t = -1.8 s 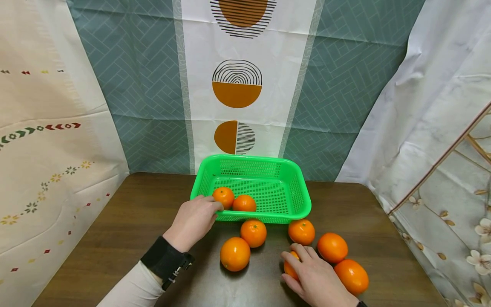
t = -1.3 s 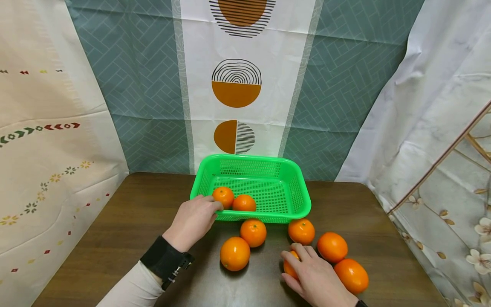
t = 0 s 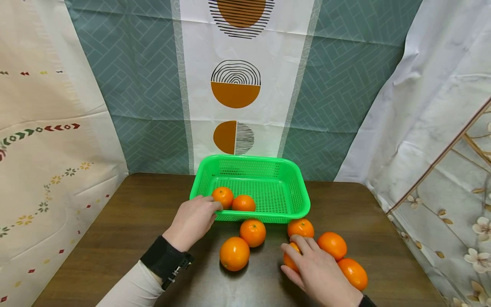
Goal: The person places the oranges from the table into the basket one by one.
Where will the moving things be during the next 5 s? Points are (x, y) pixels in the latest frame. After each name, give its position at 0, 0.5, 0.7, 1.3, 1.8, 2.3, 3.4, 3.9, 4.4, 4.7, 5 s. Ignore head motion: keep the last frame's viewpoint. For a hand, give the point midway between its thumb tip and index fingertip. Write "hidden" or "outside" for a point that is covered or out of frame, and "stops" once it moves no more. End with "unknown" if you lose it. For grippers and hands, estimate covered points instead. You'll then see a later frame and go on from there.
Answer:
orange: (297, 258) (296, 250) (295, 246) (291, 237) (289, 232) (285, 226) (278, 215) (277, 212) (276, 207) (275, 204) (274, 202)
right hand: (279, 260) (278, 251) (278, 247) (274, 238) (272, 233) (270, 227) (262, 217) (261, 214) (261, 208) (261, 205) (261, 202)

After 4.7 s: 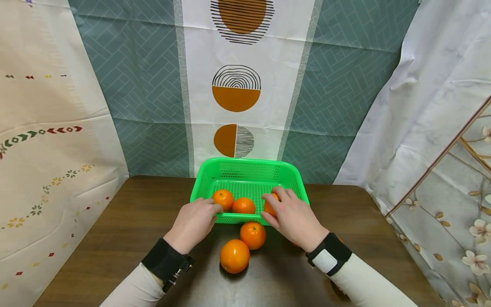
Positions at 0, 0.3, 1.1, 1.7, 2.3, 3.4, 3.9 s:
orange: (275, 206) (274, 204) (273, 199) (272, 197) (272, 196) (271, 200) (271, 202)
right hand: (261, 207) (261, 204) (259, 198) (259, 196) (258, 195) (258, 201) (258, 202)

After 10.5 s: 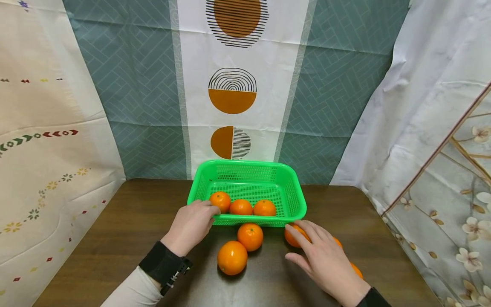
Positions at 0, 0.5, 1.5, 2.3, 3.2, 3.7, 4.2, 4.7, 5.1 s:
orange: (331, 249) (331, 249) (331, 249) (331, 249) (325, 246) (326, 245) (326, 241) (326, 235) (323, 230)
right hand: (284, 241) (294, 245) (309, 245) (309, 246) (310, 246) (311, 243) (312, 239) (312, 232) (310, 228)

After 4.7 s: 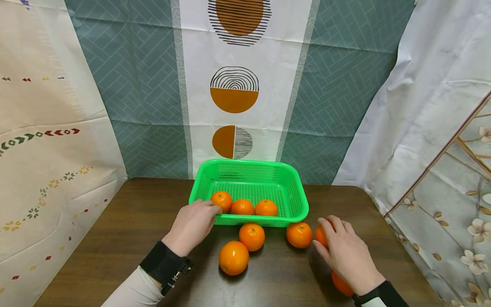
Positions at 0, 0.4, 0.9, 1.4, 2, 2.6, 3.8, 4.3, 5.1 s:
orange: (329, 236) (326, 232) (323, 228) (318, 224) (309, 216) (301, 208) (296, 200) (294, 199) (291, 200)
right hand: (314, 233) (312, 229) (309, 226) (305, 222) (295, 213) (288, 205) (285, 196) (282, 196) (280, 198)

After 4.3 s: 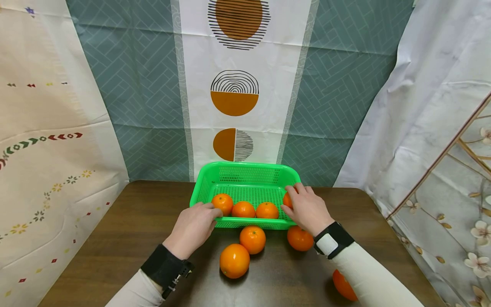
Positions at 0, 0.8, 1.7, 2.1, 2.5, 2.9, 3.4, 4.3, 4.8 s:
orange: (295, 201) (291, 202) (289, 205) (287, 207) (285, 210) stops
right hand: (283, 199) (280, 200) (277, 206) (275, 208) (273, 211) (272, 212) stops

